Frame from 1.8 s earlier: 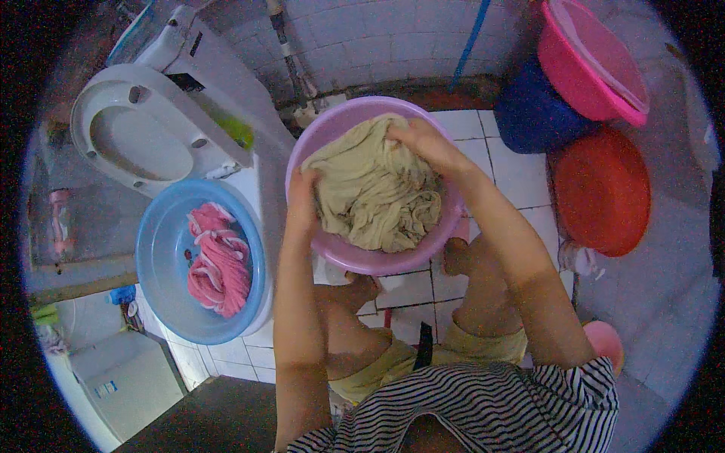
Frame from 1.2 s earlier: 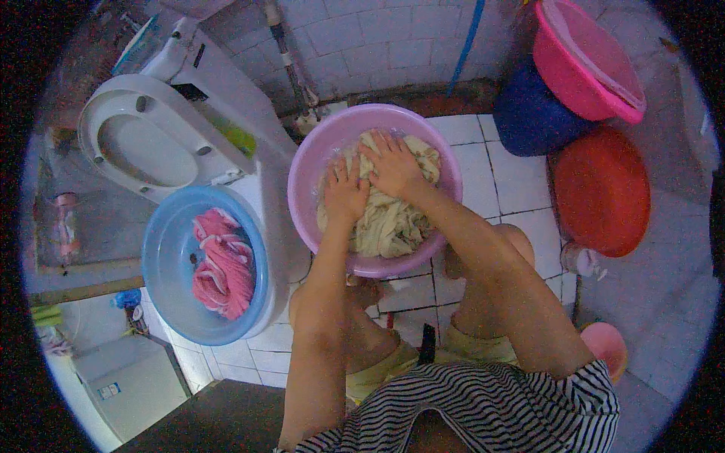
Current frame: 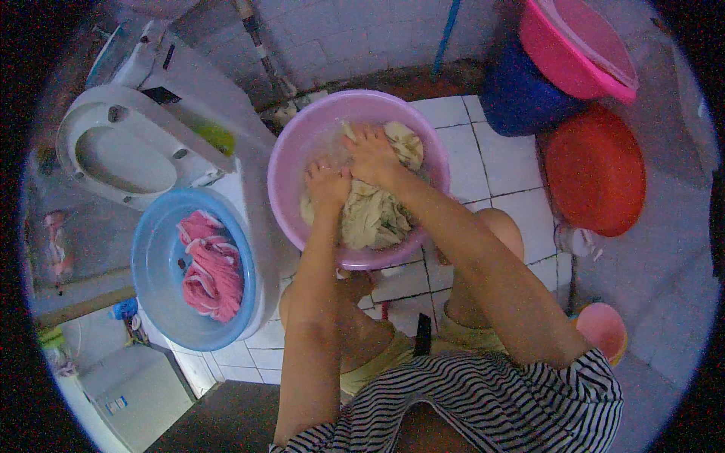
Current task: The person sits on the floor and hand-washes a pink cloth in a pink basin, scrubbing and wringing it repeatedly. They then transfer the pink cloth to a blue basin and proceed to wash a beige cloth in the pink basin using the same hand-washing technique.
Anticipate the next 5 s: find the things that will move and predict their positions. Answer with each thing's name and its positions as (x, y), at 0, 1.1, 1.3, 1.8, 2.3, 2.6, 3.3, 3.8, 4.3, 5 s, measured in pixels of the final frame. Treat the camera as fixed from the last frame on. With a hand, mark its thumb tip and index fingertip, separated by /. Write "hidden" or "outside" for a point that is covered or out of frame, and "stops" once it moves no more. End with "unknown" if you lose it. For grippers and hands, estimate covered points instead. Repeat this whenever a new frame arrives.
left hand: (343, 170)/(332, 157) (345, 168)/(331, 151) (345, 168)/(331, 153) (302, 162)/(313, 157) (293, 174)/(306, 169) (304, 166)/(317, 161) (309, 157)/(317, 148) (321, 158)/(337, 157) (348, 181)/(334, 163) (338, 199)/(331, 174)
right hand: (348, 166)/(343, 136) (348, 163)/(341, 134) (348, 164)/(341, 131) (314, 187)/(312, 165) (283, 211)/(278, 191) (301, 163)/(308, 148) (322, 161)/(322, 139) (320, 155)/(329, 143) (350, 172)/(353, 134) (362, 204)/(349, 173)

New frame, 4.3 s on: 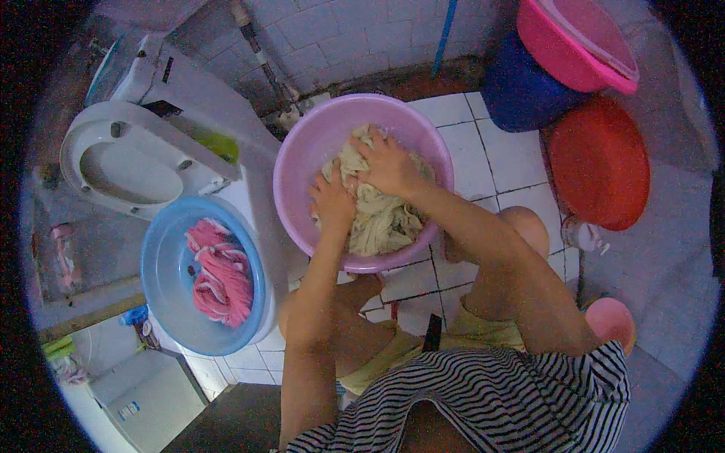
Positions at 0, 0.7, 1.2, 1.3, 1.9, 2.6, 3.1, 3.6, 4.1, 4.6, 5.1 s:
beige cloth: (375, 197) (381, 206) (375, 202) (375, 200) (375, 207) (373, 187) (370, 199) (371, 195) (371, 192) (366, 194) (356, 174)
left hand: (351, 184)/(337, 167) (342, 204)/(334, 179) (342, 183)/(324, 170) (336, 168)/(320, 160) (362, 197)/(352, 170) (325, 142)/(329, 142) (352, 184)/(338, 168) (327, 166)/(319, 160) (352, 198)/(340, 178) (358, 191)/(346, 168) (320, 159)/(301, 126)
right hand: (353, 176)/(354, 138) (365, 208)/(351, 178) (345, 191)/(337, 154) (339, 168)/(341, 140) (386, 216)/(369, 183) (356, 123)/(350, 129) (372, 204)/(356, 168) (351, 149)/(356, 138) (385, 166)/(386, 144) (382, 190)/(356, 155) (357, 135)/(349, 107)

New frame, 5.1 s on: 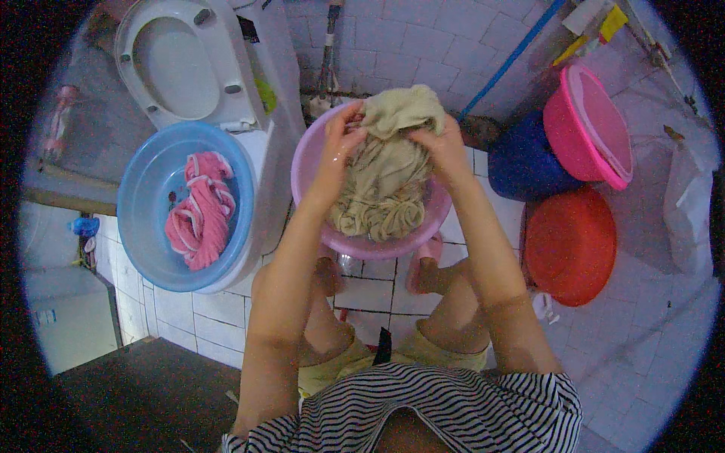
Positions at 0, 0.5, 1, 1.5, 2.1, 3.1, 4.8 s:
beige cloth: (390, 164) (402, 159) (390, 164) (426, 143) (392, 170) (361, 170) (378, 168)
left hand: (369, 138)/(361, 107) (379, 141)/(383, 125) (373, 131)/(380, 106) (376, 186)/(377, 152) (425, 239)/(417, 211) (313, 131)/(342, 113) (377, 164)/(376, 168)
right hand: (406, 134)/(408, 111) (434, 129)/(428, 103) (379, 162)/(381, 124) (470, 114)/(466, 90) (421, 110)/(410, 103) (350, 185)/(375, 141) (405, 156)/(405, 131)

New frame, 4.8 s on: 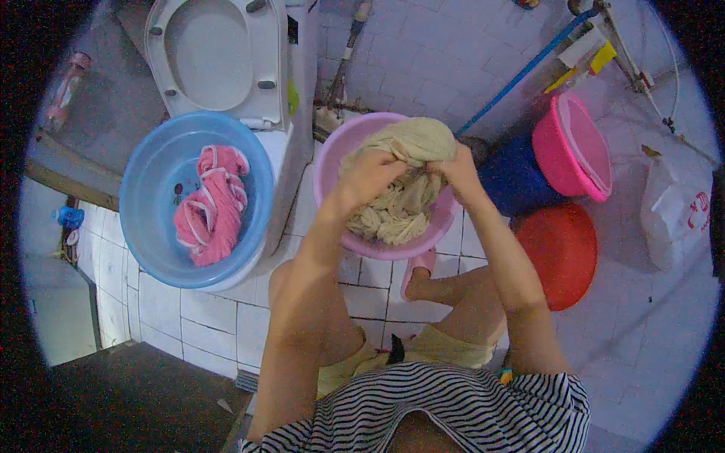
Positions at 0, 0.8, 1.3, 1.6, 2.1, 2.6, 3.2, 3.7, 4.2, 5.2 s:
beige cloth: (401, 176) (469, 101) (457, 122) (481, 98) (480, 77) (415, 141) (402, 176) (414, 178) (405, 187) (396, 194)
left hand: (403, 171)/(400, 175) (421, 154)/(395, 100) (422, 162)/(408, 113) (436, 146)/(394, 92) (423, 138)/(374, 83) (443, 172)/(425, 123) (414, 176)/(429, 170) (416, 185)/(424, 178) (449, 186)/(440, 169) (440, 188)/(434, 166)
right hand: (425, 166)/(425, 144) outside (523, 79)/(507, 38) unknown

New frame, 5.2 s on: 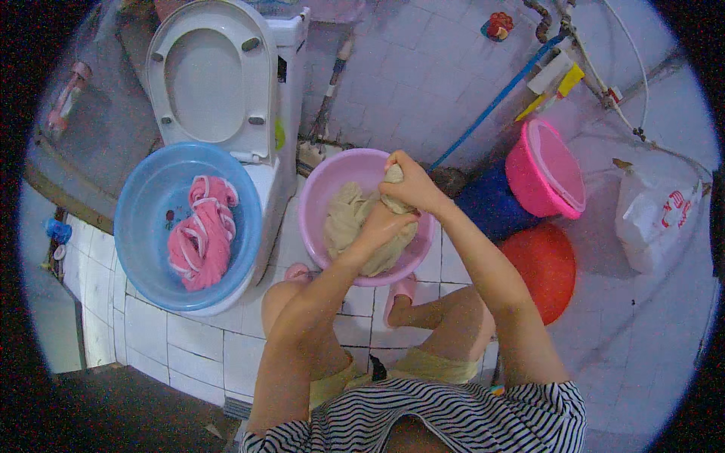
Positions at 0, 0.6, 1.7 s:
beige cloth: (375, 224) (389, 218) (387, 219)
left hand: (416, 218)/(409, 197) (402, 232)/(420, 226) (421, 225)/(418, 202)
right hand: (381, 190)/(385, 160) (431, 182)/(376, 144) (390, 189)/(398, 179)

